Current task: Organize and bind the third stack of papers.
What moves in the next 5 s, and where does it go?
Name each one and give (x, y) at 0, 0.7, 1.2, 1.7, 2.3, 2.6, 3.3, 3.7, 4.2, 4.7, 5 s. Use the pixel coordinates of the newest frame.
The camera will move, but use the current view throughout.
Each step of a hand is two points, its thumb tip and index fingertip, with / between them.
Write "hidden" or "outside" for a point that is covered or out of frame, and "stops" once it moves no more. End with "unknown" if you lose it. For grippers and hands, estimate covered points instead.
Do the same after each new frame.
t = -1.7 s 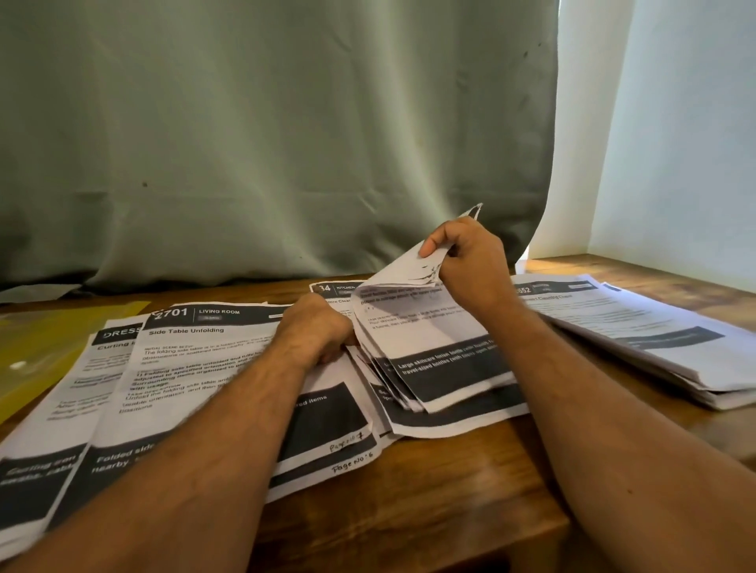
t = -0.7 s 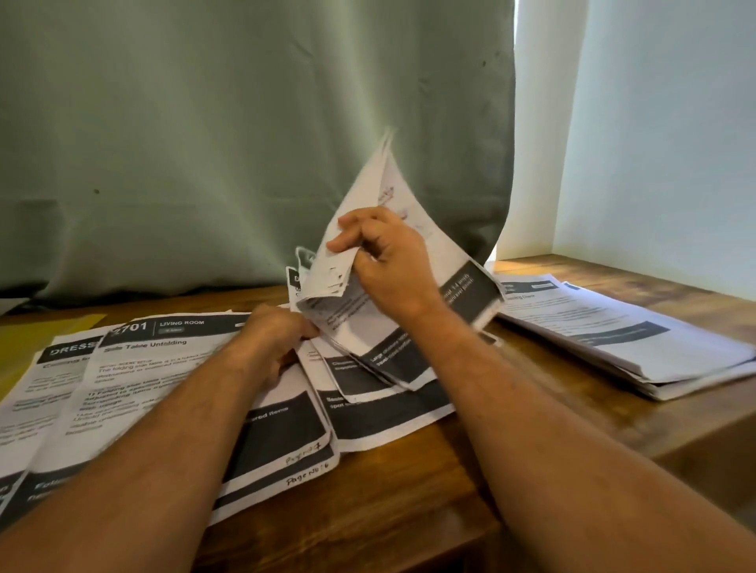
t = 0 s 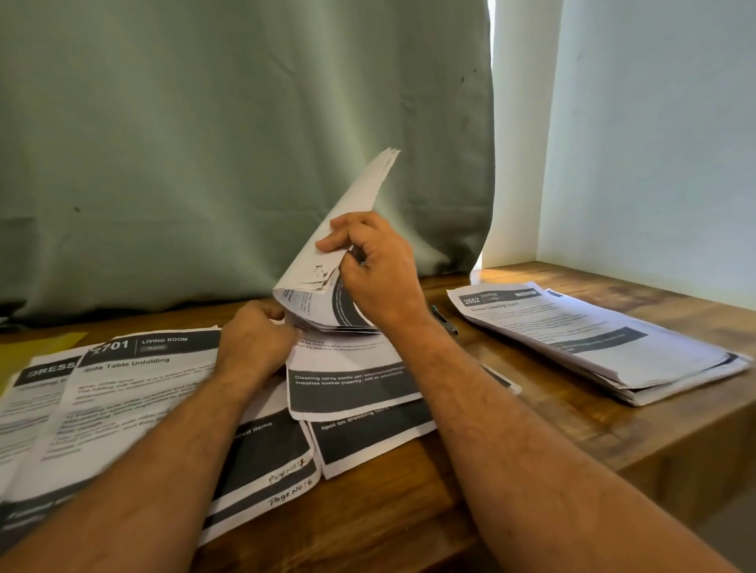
paper stack with skincare lotion cover page: (348, 272) (352, 233) (292, 257) (256, 384) (248, 369) (231, 377) (229, 381) (228, 387) (227, 392) (237, 394) (250, 378)
printed sheet headed 34 Kitchen: (348, 360) (324, 317) (163, 186) (170, 357) (159, 372) (143, 326) hidden hidden hidden hidden hidden
left hand: (299, 323)/(293, 317) (256, 279)/(250, 263) (205, 260)/(224, 233) (168, 323)/(204, 306) (151, 290)/(182, 292) (136, 314)/(161, 280) (167, 255)/(170, 235) (148, 247)/(154, 228) (146, 249)/(154, 230) (143, 248)/(150, 233) (104, 325)/(64, 324)
right hand: (350, 253)/(327, 246) (347, 189)/(334, 183) (253, 82)/(229, 78) (212, 255)/(207, 243) (224, 244)/(218, 225) (210, 263)/(199, 247) (209, 253)/(214, 229) (201, 252)/(206, 223) (197, 252)/(197, 237) (207, 261)/(200, 248) (253, 271)/(238, 267)

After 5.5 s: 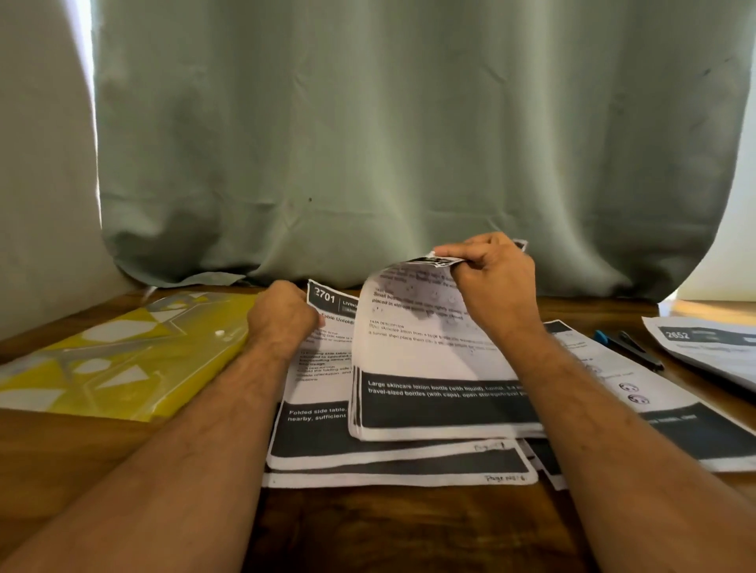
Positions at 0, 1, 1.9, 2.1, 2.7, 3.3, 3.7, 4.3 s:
paper stack with skincare lotion cover page: (437, 343) (418, 321) (428, 342) (426, 344) (425, 361) (426, 375) (437, 359) (421, 136)
printed sheet headed 2701 Living Room: (328, 372) (323, 346) (334, 383) (329, 367) (344, 289) (322, 378) (337, 342) (340, 390)
printed sheet headed 1623 Kitchen: hidden hidden hidden (290, 407) (285, 341) (310, 329) (298, 369) outside
left hand: (323, 316)/(310, 306) (305, 270)/(304, 273) (322, 323)/(314, 332) (326, 302)/(326, 313) (286, 248)/(297, 258) (330, 313)/(319, 314) (337, 231)/(336, 240) outside
right hand: (460, 257)/(441, 241) (460, 245)/(443, 225) (444, 265)/(423, 249) (439, 268)/(421, 255) (429, 283)/(412, 274) (430, 281)/(406, 278) (443, 251)/(420, 240) (486, 15)/outside

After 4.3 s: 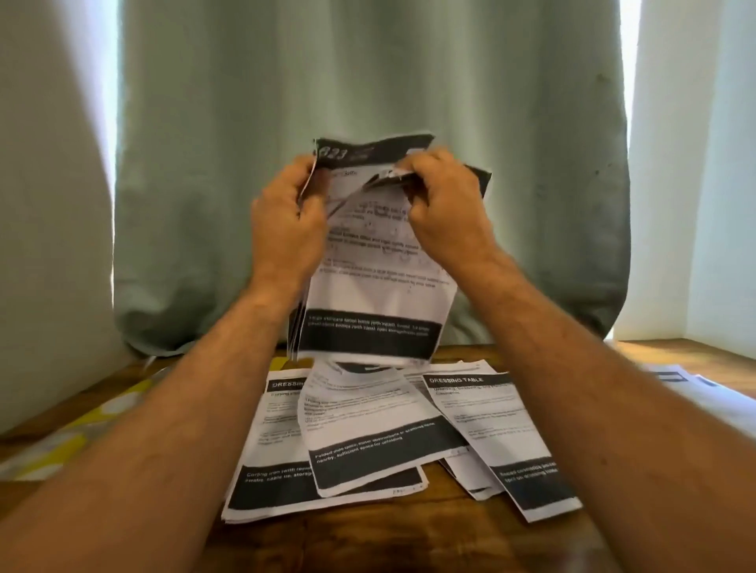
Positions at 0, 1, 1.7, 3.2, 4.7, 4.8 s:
paper stack with skincare lotion cover page: (378, 260) (405, 425) (403, 419) (401, 418) (386, 370) (381, 362)
printed sheet headed 2701 Living Room: (372, 425) (372, 425) (372, 425) (326, 428) hidden hidden
printed sheet headed 1623 Kitchen: (354, 171) (345, 353) hidden hidden hidden hidden
left hand: (321, 173)/(342, 169) (351, 350)/(360, 352) (347, 334)/(366, 336) (323, 394)/(291, 376) (346, 358)/(354, 350) (341, 352)/(344, 340)
right hand: (415, 185)/(397, 171) (395, 346)/(380, 333) (370, 333)/(377, 314) (396, 335)/(387, 329) (418, 334)/(418, 329) (410, 345)/(408, 335)

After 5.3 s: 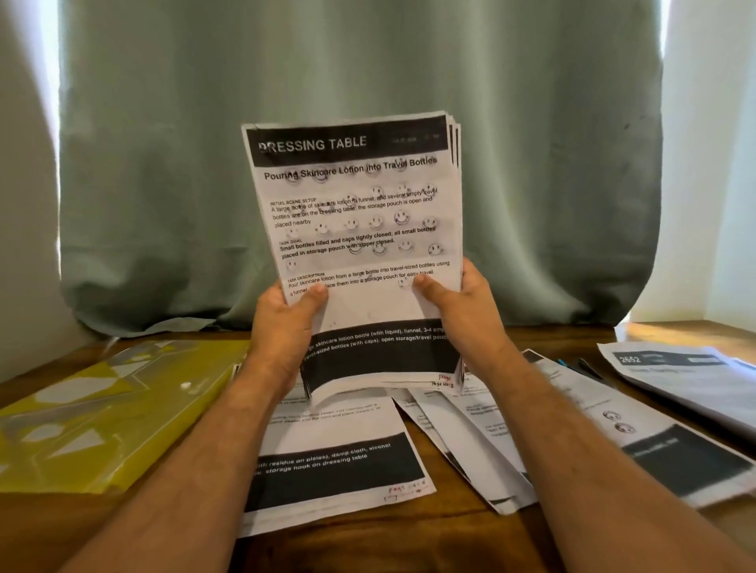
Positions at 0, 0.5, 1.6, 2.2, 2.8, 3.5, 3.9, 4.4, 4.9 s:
paper stack with skincare lotion cover page: (366, 254) (376, 281) (376, 291) (379, 307) (390, 411) (392, 438) (419, 439) (457, 444) (467, 462)
small blue and metal stapler: (579, 370) (579, 370) (579, 370) (579, 370) (579, 370) (579, 370) (579, 370) (579, 370) (568, 348)
left hand: (323, 285)/(322, 273) (339, 294)/(335, 284) (339, 291)/(341, 288) (340, 311)/(346, 306) (336, 343)/(348, 360) (322, 326)/(332, 346) (406, 291)/(410, 245) (479, 335)/(512, 320) (493, 349)/(506, 344)
right hand: (414, 278)/(424, 264) (411, 284)/(421, 271) (406, 294)/(412, 281) (434, 271)/(433, 277) (449, 335)/(446, 334) (440, 313)/(431, 330) (473, 319)/(465, 338) (498, 324)/(488, 332) (564, 346)/(572, 342)

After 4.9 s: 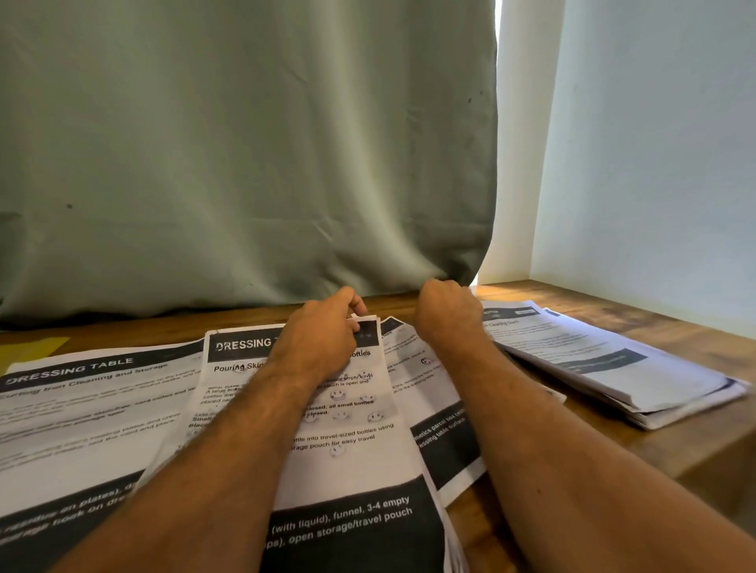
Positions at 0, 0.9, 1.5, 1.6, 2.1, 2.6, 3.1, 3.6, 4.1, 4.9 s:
paper stack with skincare lotion cover page: (325, 443) (308, 428) (299, 436) (298, 437) (298, 428) (299, 429) (302, 428) (301, 431) (302, 432) (338, 365)
small blue and metal stapler: (418, 312) (399, 276) (362, 303) (369, 294) (364, 325) (359, 320) (363, 321) (400, 298) (424, 332) hidden
left hand: (350, 321)/(362, 314) (336, 290)/(340, 297) (331, 300)/(337, 308) (336, 301)/(337, 308) (342, 304)/(345, 305) (346, 308)/(348, 306) (347, 311)/(354, 309) (349, 304)/(355, 303) (358, 308)/(359, 312) (274, 284)/(227, 278)
right hand: (418, 311)/(425, 306) (377, 287)/(379, 284) (342, 318)/(351, 314) (351, 300)/(362, 297) (349, 343)/(353, 316) (346, 335)/(348, 313) (356, 330)/(347, 309) (393, 312)/(394, 293) (420, 344)/(434, 333) (389, 308)/(384, 311)

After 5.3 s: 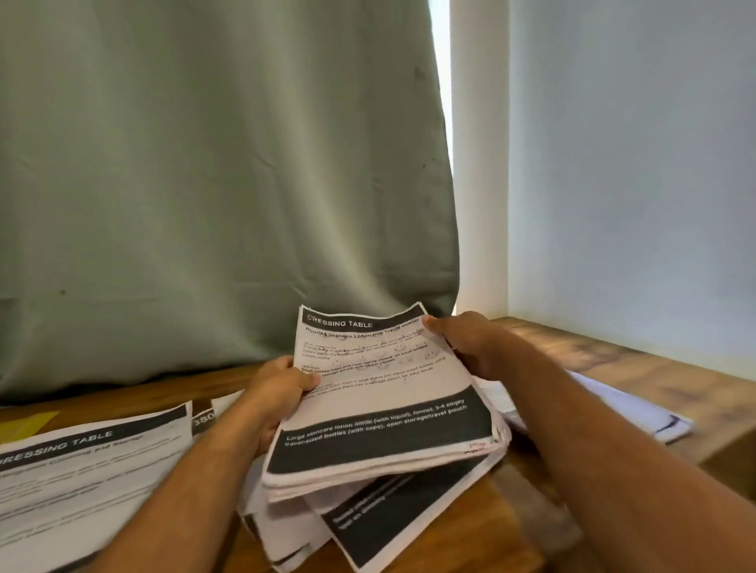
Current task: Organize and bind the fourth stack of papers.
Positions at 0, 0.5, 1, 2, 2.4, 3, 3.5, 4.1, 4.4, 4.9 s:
paper stack with skincare lotion cover page: (378, 390) (538, 377) (520, 396) stops
printed sheet about cosmetics parcel: (396, 496) (396, 496) (396, 496) (312, 478) (319, 476) (251, 486) (261, 518) (259, 514) (236, 450) (256, 450)
white sheet headed Mirror Wiping: hidden (242, 488) (242, 488) (242, 488) (242, 488) (242, 488) (263, 419) (261, 402) (258, 392) (248, 372)
left hand: (321, 380)/(324, 366) (486, 381)/(484, 360) (416, 373)/(415, 367) (276, 447)/(251, 413) (271, 436)/(232, 395) (246, 392)/(256, 383) (211, 401)/(218, 387) (235, 389)/(233, 389) (227, 376)/(233, 372) (212, 346)/(222, 346)
right hand: (428, 334)/(431, 343) (551, 338)/(539, 326) (537, 362)/(525, 349) (419, 371)/(412, 370) (401, 398)/(388, 405) (303, 367)/(282, 353) (324, 411)/(309, 417) (314, 398)/(298, 402) (306, 344)/(294, 339) (336, 313)/(325, 299)

